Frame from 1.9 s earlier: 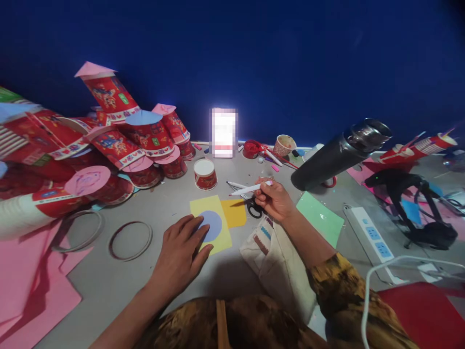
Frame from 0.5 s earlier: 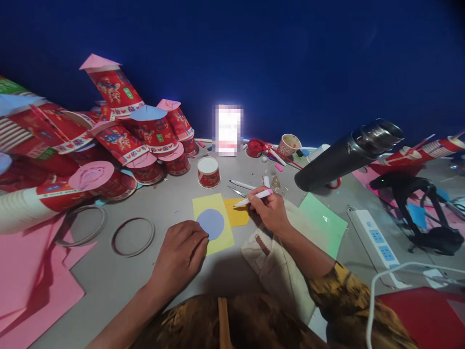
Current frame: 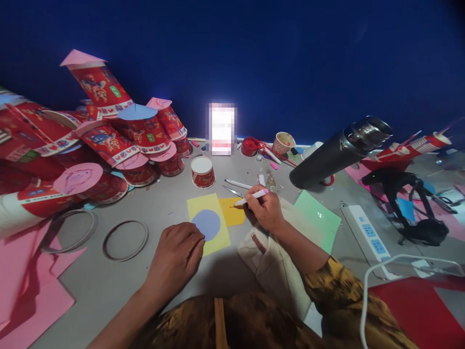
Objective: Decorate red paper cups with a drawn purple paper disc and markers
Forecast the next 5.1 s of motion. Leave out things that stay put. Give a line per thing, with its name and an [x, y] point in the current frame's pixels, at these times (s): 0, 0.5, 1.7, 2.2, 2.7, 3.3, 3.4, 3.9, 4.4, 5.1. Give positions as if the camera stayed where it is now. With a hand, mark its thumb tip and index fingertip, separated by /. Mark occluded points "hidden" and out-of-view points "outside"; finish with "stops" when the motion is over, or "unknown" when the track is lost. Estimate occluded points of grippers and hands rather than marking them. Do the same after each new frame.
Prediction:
white marker with pink end: [251, 198] [256, 190] [234, 222] [225, 231] [227, 228] [241, 206] [241, 203] [223, 230] [216, 233] [216, 232]
left hand: [201, 239]/[205, 240] [202, 239]/[205, 240] [202, 240]/[202, 211] [202, 230]/[204, 203] [201, 217]/[193, 209] [197, 243]/[202, 238] [198, 245]/[203, 239] [199, 252]/[205, 243] stops
right hand: [245, 195]/[247, 200] [253, 183]/[255, 190] [225, 228]/[216, 221] [222, 244]/[213, 230] [221, 238]/[213, 226] [238, 203]/[235, 204] [240, 200]/[238, 201] [217, 232]/[213, 228] [208, 237]/[205, 230] [209, 235]/[205, 229]

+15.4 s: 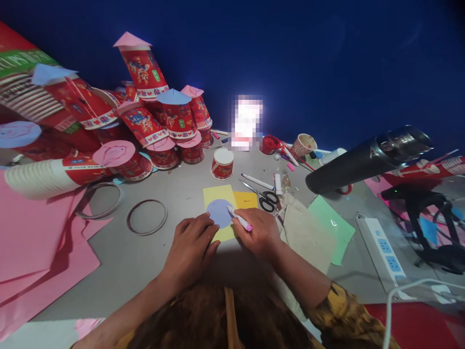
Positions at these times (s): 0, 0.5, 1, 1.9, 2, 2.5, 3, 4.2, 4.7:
white marker with pink end: [240, 219] [238, 219] [242, 219] [229, 220] [229, 221] [229, 219] [234, 222] [242, 220] [246, 217]
right hand: [233, 219]/[231, 215] [232, 219]/[231, 215] [235, 218]/[234, 215] [222, 223]/[219, 218] [221, 223]/[219, 218] [222, 222]/[219, 217] [227, 224]/[224, 220] [236, 219]/[233, 218] [240, 217]/[237, 216]

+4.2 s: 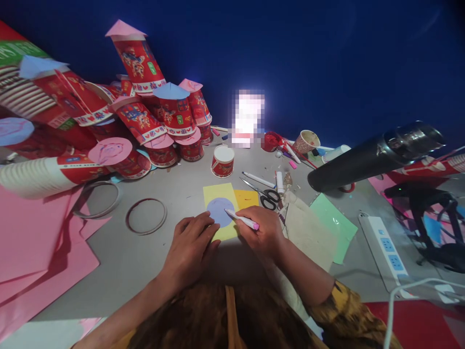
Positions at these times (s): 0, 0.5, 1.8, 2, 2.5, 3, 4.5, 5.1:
white marker with pink end: [243, 219] [247, 216] [249, 213] [247, 216] [253, 209] [253, 200] [246, 199] [248, 198]
right hand: [237, 219]/[234, 217] [241, 216]/[238, 215] [243, 213]/[240, 212] [242, 214]/[239, 213] [248, 208]/[245, 207] [250, 201]/[250, 201] [242, 198]/[243, 200] [245, 197]/[245, 200]

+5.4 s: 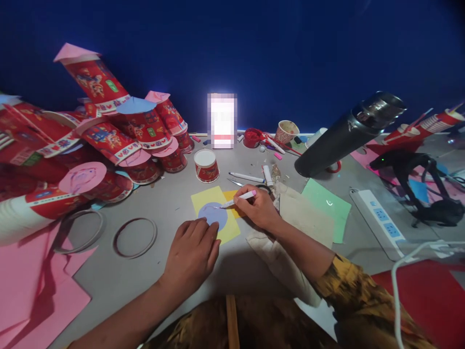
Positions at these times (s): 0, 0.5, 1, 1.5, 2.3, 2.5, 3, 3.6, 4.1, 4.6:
white marker with pink end: [238, 199] [246, 193] [236, 197] [233, 198] [230, 200] [235, 197] [238, 204] [225, 202] [224, 205] [220, 203]
left hand: [215, 236]/[220, 227] [204, 223]/[205, 210] [211, 223]/[202, 201] [212, 224]/[202, 202] [213, 224]/[199, 199] [212, 223]/[196, 198] [206, 224]/[196, 198] stops
right hand: [235, 198]/[237, 201] [242, 192]/[242, 194] [229, 199]/[230, 199] [226, 200]/[226, 199] [224, 203]/[224, 199] [228, 199]/[227, 198] [229, 206]/[228, 206] [218, 205]/[219, 205] [216, 207]/[218, 207] [214, 207]/[214, 205]

